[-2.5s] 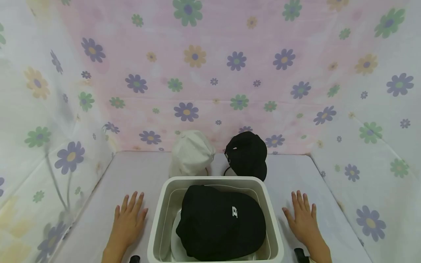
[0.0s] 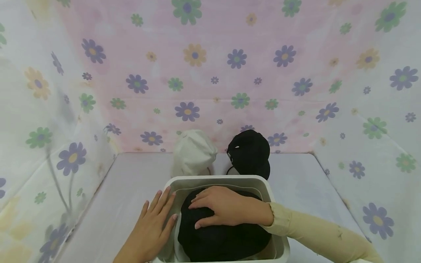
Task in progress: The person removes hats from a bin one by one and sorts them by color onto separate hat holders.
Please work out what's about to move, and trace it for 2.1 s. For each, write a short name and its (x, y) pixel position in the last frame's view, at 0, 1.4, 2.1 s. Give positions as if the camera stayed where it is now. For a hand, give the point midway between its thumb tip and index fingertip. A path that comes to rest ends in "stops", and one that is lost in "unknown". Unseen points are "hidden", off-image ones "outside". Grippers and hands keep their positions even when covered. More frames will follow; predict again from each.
black cap with small white logo: (220, 231) (220, 219) (235, 161)
right hand: (187, 217) (215, 195) (246, 135)

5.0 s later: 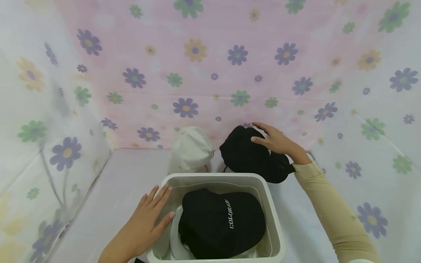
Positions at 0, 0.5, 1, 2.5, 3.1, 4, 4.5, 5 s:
left hand: (171, 200) (171, 153) (207, 125) (223, 135) (221, 134) (225, 133) stops
right hand: (248, 131) (279, 139) (279, 156) (278, 157) (277, 157) (277, 151) (274, 152) (269, 157)

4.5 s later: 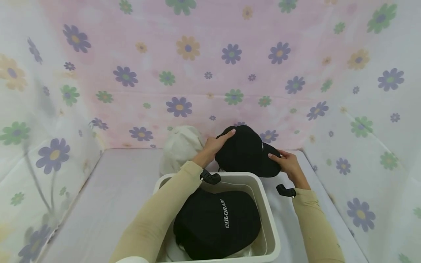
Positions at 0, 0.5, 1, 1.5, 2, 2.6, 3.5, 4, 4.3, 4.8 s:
left hand: (219, 134) (220, 135) (220, 136) (221, 136) (215, 136) (223, 122) (167, 181) (161, 201) (165, 205) (170, 203)
right hand: (268, 151) (263, 155) (261, 155) (261, 155) (263, 158) (269, 152) (207, 201) (183, 216) (179, 226) (181, 232)

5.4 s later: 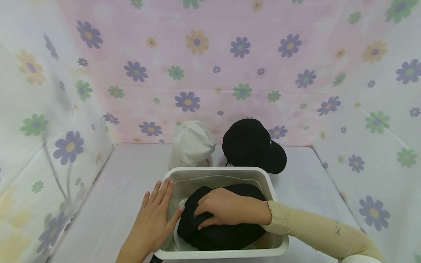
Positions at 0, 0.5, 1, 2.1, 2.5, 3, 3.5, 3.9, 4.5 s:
black cap with COLORADO lettering: (221, 221) (221, 220) (222, 214) (233, 183) (243, 152) (254, 132) (250, 135) (250, 143) (250, 145)
right hand: (193, 225) (199, 211) (202, 198) (229, 161) (245, 128) (252, 101) (243, 106) (236, 119) (237, 128)

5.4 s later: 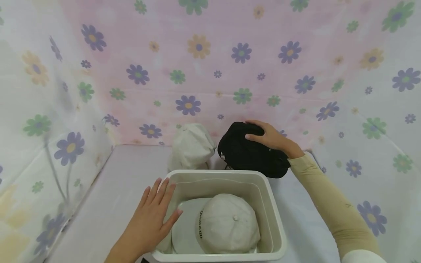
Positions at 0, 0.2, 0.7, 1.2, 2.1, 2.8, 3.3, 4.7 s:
left hand: (175, 196) (182, 188) (210, 135) (219, 127) (225, 135) (230, 131) (232, 134) (227, 139)
right hand: (242, 129) (251, 121) (272, 132) (274, 146) (280, 152) (282, 148) (280, 152) (276, 161)

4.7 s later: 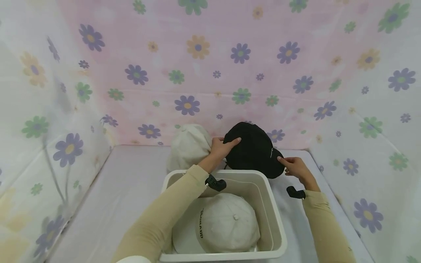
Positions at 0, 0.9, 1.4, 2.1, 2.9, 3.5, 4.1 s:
left hand: (226, 139) (240, 125) (231, 131) (236, 172) (244, 205) (241, 216) (242, 214)
right hand: (275, 160) (276, 155) (267, 168) (255, 205) (257, 219) (261, 225) (259, 224)

